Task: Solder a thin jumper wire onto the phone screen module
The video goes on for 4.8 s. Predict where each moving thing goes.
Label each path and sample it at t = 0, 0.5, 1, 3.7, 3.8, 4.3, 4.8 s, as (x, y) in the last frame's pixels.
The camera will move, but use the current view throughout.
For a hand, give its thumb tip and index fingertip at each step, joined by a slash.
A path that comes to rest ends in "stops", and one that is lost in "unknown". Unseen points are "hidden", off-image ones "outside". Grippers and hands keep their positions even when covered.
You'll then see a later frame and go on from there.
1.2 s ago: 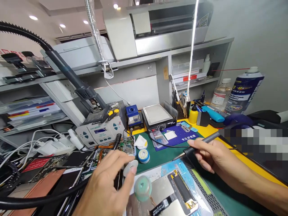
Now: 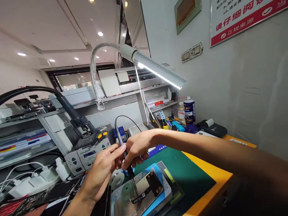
grey and black soldering iron: (125, 154) (101, 162) (102, 172) hidden hidden hidden hidden
perforated metal tweezers: hidden hidden hidden (145, 107) (152, 127) (153, 143) (159, 131)
left hand: (130, 146)/(130, 150) (102, 160)/(102, 158) (105, 168)/(107, 167) unknown
right hand: (119, 171)/(127, 169) (161, 121)/(161, 120) unknown

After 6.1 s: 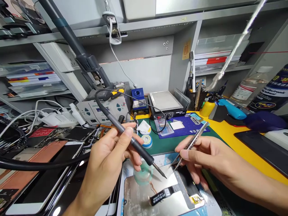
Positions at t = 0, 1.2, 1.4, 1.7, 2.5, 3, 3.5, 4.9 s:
grey and black soldering iron: (133, 142) (140, 141) (141, 143) (142, 143) (142, 145) (141, 144) stops
perforated metal tweezers: (191, 145) (194, 142) (195, 143) (192, 146) (188, 150) (190, 150) (189, 150) (189, 152)
left hand: (135, 127)/(135, 126) (143, 132)/(141, 127) (143, 133)/(142, 126) (143, 134)/(144, 127) (144, 134)/(147, 128) (144, 133)/(147, 129) stops
right hand: (176, 150)/(177, 156) (183, 146)/(182, 152) (181, 150)/(182, 155) (177, 159)/(182, 164) (172, 161)/(180, 168) (171, 161)/(175, 166) (171, 162)/(178, 167) (173, 167)/(180, 167)

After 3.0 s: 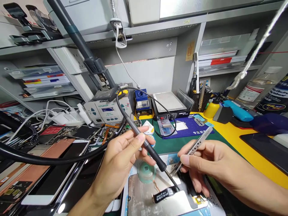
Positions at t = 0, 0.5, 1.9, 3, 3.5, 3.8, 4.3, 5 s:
right hand: (174, 160)/(179, 165) (175, 162)/(181, 167) (176, 166)/(184, 167) (173, 159)/(180, 171) (173, 160)/(180, 171) (173, 162)/(181, 172) (175, 165)/(184, 168) (174, 162)/(183, 170)

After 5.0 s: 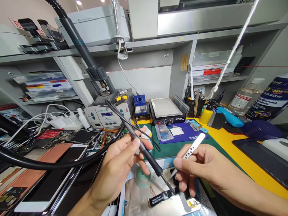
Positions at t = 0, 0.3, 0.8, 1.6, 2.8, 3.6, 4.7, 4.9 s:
grey and black soldering iron: (142, 147) (142, 148) (142, 148) (142, 149) (143, 148) (143, 147) (133, 145) (131, 146)
perforated metal tweezers: (187, 155) (187, 154) (186, 157) (187, 160) (189, 155) (190, 157) (206, 94) hidden
left hand: (143, 137)/(149, 137) (144, 139)/(149, 136) (143, 137)/(148, 133) (144, 137)/(149, 134) (143, 138)/(150, 135) (145, 136)/(146, 140) (139, 136)/(137, 136) (138, 139)/(137, 139)
right hand: (169, 165)/(178, 174) (171, 162)/(179, 174) (168, 168)/(177, 175) (167, 170)/(178, 177) (169, 164)/(176, 170) (170, 169)/(177, 171) (198, 91)/(200, 89) (191, 92)/(193, 88)

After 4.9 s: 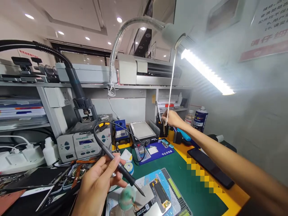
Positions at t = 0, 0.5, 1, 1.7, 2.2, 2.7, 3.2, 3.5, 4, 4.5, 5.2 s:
grey and black soldering iron: (118, 166) (117, 166) (120, 166) (130, 154) (131, 155) (134, 155) (138, 151) (139, 140) (158, 136) (164, 138) (166, 141)
green round spool of copper braid: (127, 197) (127, 197) (127, 197) (127, 197) (127, 197) (127, 197) (127, 197) (127, 197) (127, 197) (127, 197) (131, 190)
left hand: (125, 157)/(122, 160) (123, 155)/(122, 159) (123, 150)/(123, 153) (135, 142)/(134, 147) (139, 142)/(134, 147) (143, 145)/(136, 149) (147, 141)/(139, 146) (146, 135)/(142, 137) (159, 143)/(153, 135) (123, 203)/(125, 180) (130, 199)/(129, 188)
right hand: (159, 118)/(161, 116) (157, 122)/(159, 120) (158, 117)/(160, 113) (159, 116)/(159, 114) (158, 115)/(159, 112) (157, 118)/(157, 116) (158, 117)/(158, 114) (155, 130)/(156, 127) (147, 140)/(151, 147) (157, 134)/(158, 141) (160, 136)/(164, 144)

